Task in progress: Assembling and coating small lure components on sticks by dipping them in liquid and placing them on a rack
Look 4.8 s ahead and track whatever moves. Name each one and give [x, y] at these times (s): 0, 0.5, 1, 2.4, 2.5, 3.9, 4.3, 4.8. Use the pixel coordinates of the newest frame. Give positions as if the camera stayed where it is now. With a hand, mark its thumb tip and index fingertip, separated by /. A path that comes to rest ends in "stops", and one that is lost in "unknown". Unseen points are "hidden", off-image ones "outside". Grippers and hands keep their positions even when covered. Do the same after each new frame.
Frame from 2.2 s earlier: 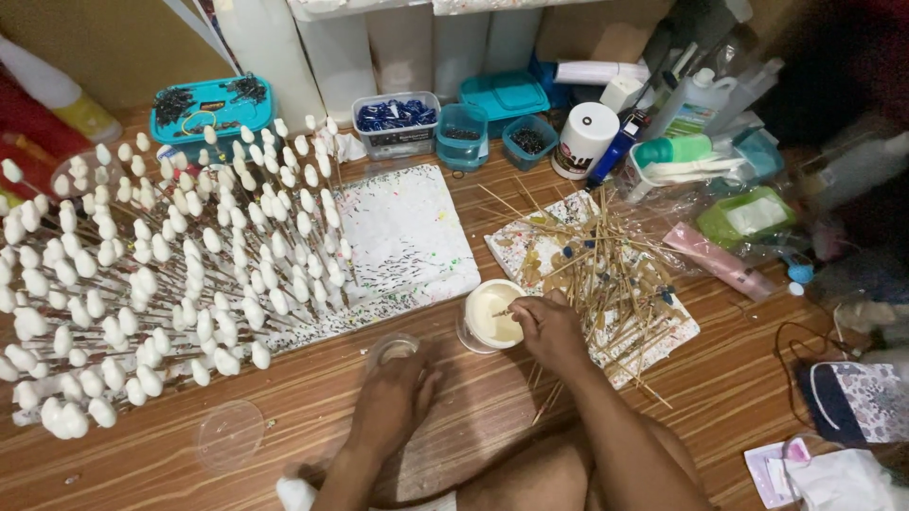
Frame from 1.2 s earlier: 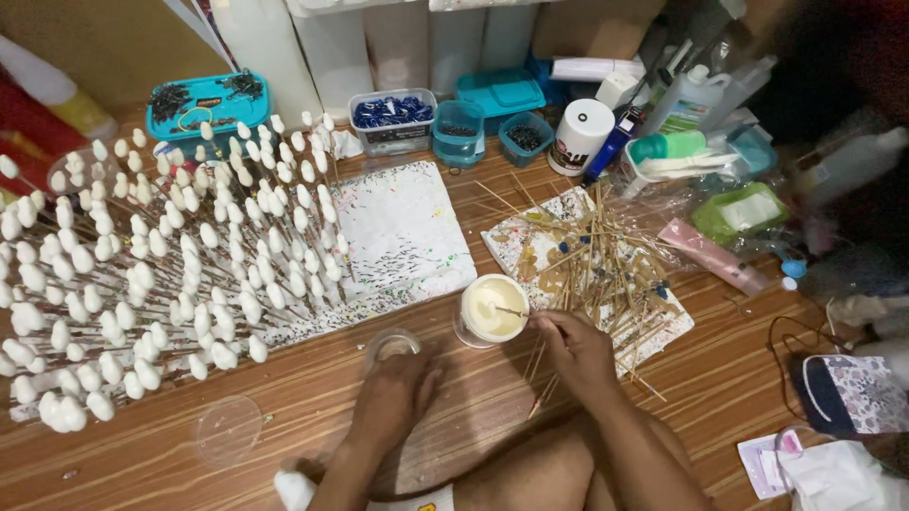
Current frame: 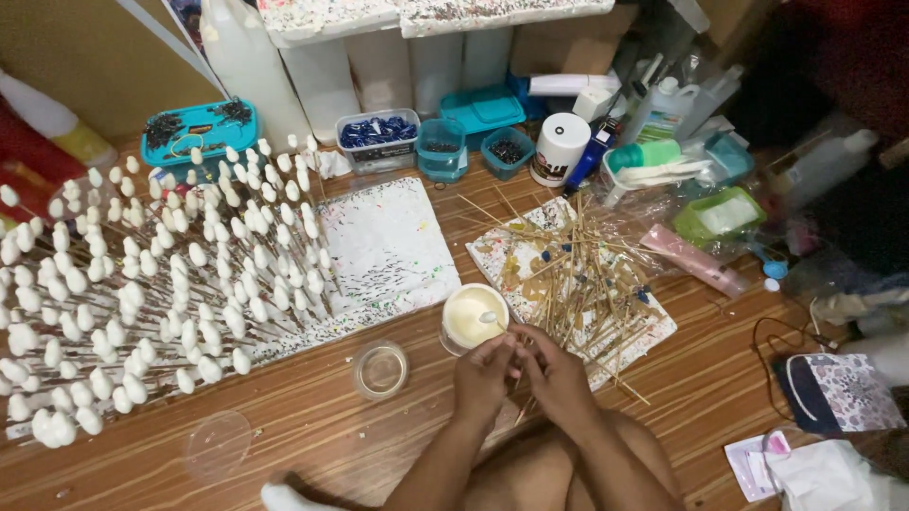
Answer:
wooden stick with white-coated lure: [506, 331] [506, 325] [508, 326] [510, 325] [512, 325] [510, 323] [526, 315] [428, 370]
left hand: [509, 346]/[513, 340] [388, 393]/[399, 377] [387, 377]/[390, 359] [388, 371]/[393, 354] [388, 371]/[390, 353] [380, 366]/[383, 344] [380, 364]/[385, 344] [346, 380]/[353, 392]
right hand: [522, 358]/[513, 328] [524, 345]/[516, 339] [521, 347]/[523, 346] [524, 344]/[522, 334] [526, 345]/[522, 329] [527, 340]/[523, 324] [544, 331]/[536, 319] [451, 377]/[441, 360]

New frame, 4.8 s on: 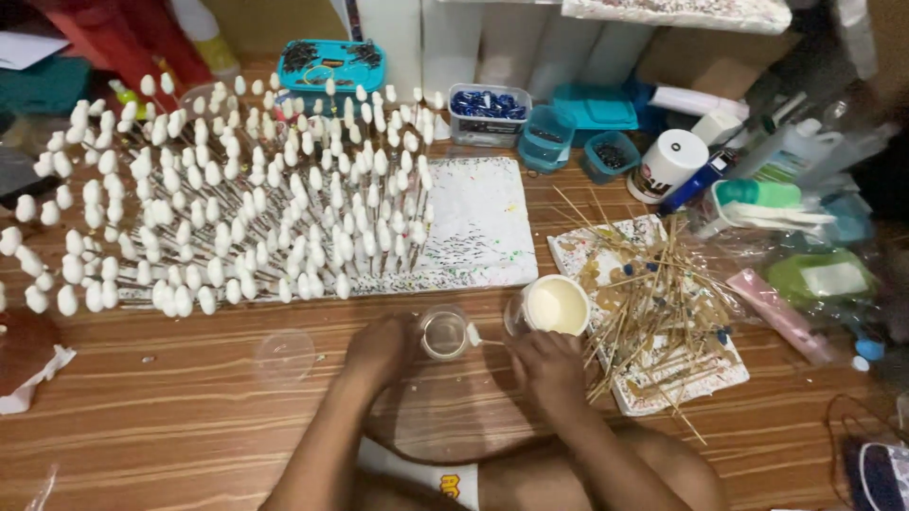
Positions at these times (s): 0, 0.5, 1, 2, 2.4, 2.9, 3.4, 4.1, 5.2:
wooden stick with white-coated lure: [491, 342] [453, 339] [449, 341] [483, 348] [486, 331] [497, 335] [484, 327] [480, 337] [481, 344]
left hand: [418, 328]/[419, 342] [405, 349]/[398, 347] [407, 353]/[400, 358] [412, 347]/[404, 356] [411, 353]/[403, 356] [409, 351]/[399, 360] [425, 354]/[407, 358] [421, 355]/[404, 359] [412, 353]/[399, 355]
right hand: [513, 354]/[506, 335] [465, 347]/[463, 341] [461, 351]/[458, 343] [502, 365]/[494, 356] [503, 353]/[499, 340] [510, 352]/[509, 341] [499, 349]/[497, 334] [493, 356]/[489, 347] [498, 359]/[494, 349]

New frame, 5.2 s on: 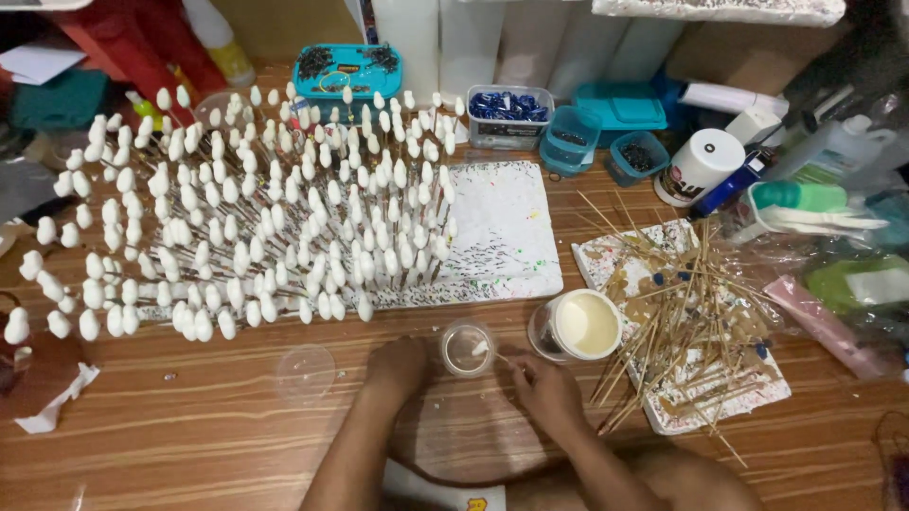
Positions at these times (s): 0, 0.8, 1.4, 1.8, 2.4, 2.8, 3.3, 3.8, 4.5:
wooden stick with white-coated lure: [500, 358] [468, 275] [457, 270] [455, 266] [451, 265] stops
left hand: [428, 368]/[415, 369] [430, 363]/[415, 367] [431, 367]/[416, 363] [429, 373]/[413, 365] [430, 374]/[421, 370] [441, 369]/[425, 359] [451, 372]/[431, 389] [464, 401]/[445, 389] [462, 391]/[455, 356]
right hand: [517, 373]/[513, 362] [456, 277]/[457, 280] [448, 273]/[447, 274] [448, 274]/[446, 270] [444, 277]/[444, 272] [452, 282]/[454, 268] [496, 350]/[484, 325] [603, 389]/[599, 371] [643, 340]/[636, 331]

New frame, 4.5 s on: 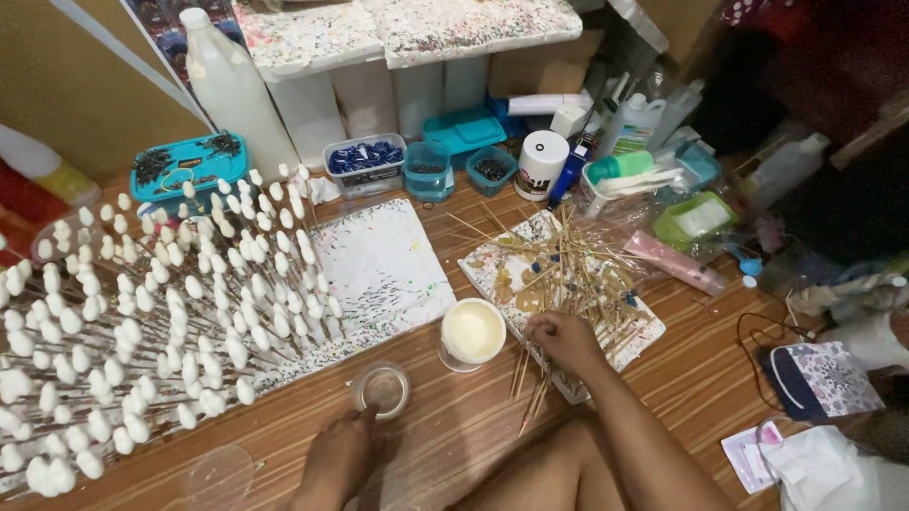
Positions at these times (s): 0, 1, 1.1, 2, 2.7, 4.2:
left hand: [389, 442]/[375, 410] [386, 430]/[383, 397] [394, 425]/[386, 396] [391, 425]/[386, 398] stops
right hand: [536, 334]/[530, 328] [521, 297]/[511, 289] [523, 315]/[512, 289] [513, 301]/[521, 306] [514, 311]/[519, 284] [541, 295]/[548, 300]

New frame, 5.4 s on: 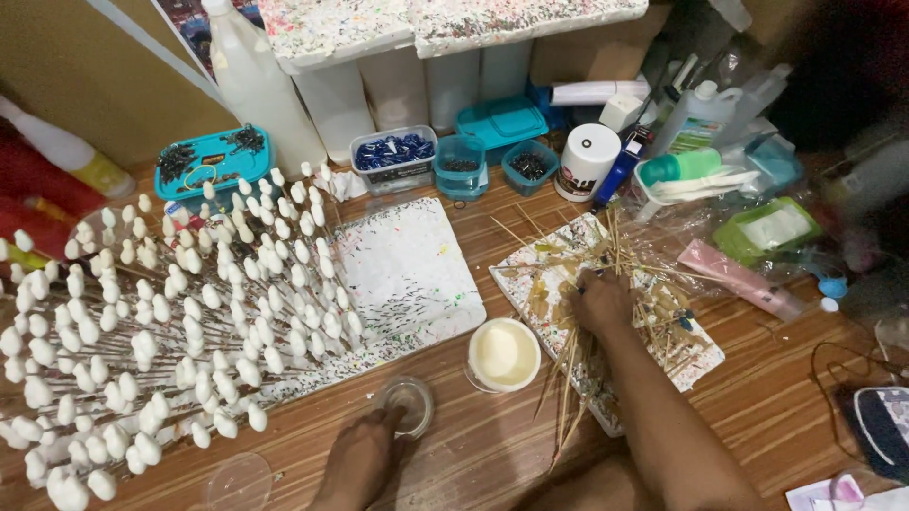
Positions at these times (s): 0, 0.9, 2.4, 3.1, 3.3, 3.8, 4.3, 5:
wooden stick with blue-bodied lure: [596, 287] [566, 368] [494, 391] [492, 397] [493, 402] [528, 376] [533, 378] [527, 351]
left hand: [404, 442]/[402, 412] [417, 452]/[415, 425] [430, 435]/[429, 428] [439, 438]/[437, 431] [449, 443]/[449, 432] [422, 429]/[427, 400] [428, 430]/[433, 409] [415, 425]/[413, 400]
right hand: [569, 291]/[582, 279] [567, 341]/[557, 349] [541, 375]/[525, 369] [539, 376]/[521, 373] [530, 383]/[513, 385] [567, 358]/[551, 361] [563, 366]/[549, 365] [542, 347]/[540, 344]

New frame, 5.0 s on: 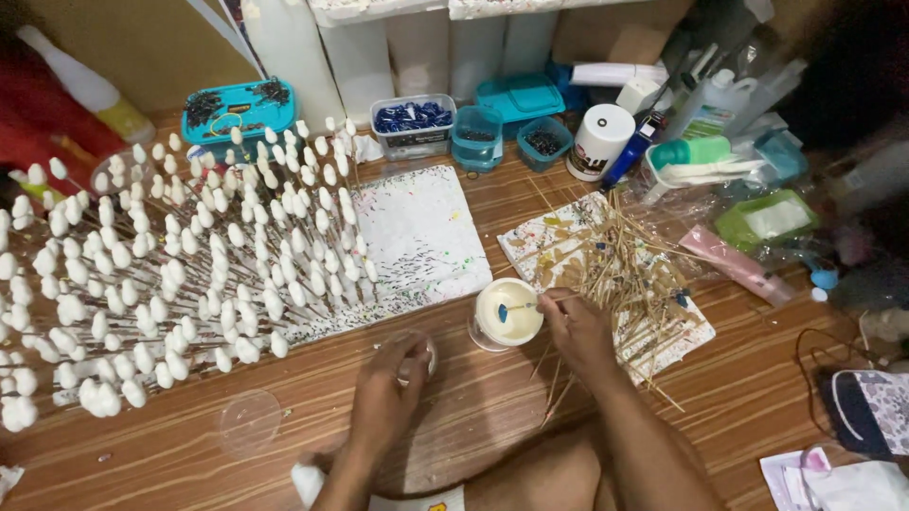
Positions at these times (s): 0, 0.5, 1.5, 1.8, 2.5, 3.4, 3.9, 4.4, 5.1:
wooden stick with blue-bodied lure: [531, 305] [523, 309] [521, 308] [521, 309] [523, 307] [535, 308] [576, 327] [562, 334] [550, 328]
left hand: [423, 362]/[422, 340] [430, 360]/[429, 345] [430, 362]/[434, 349] [430, 362]/[433, 350] [431, 363]/[434, 351] [451, 372]/[460, 351] [525, 330]/[534, 324] [539, 325]/[551, 323] [499, 363]/[510, 351]
right hand: [545, 302]/[543, 300] [525, 306]/[527, 312] [533, 301]/[529, 311] [535, 300]/[531, 310] [535, 302]/[532, 309] [565, 306]/[556, 308] [608, 338]/[594, 335] [592, 368]/[570, 367] [565, 343]/[552, 324]

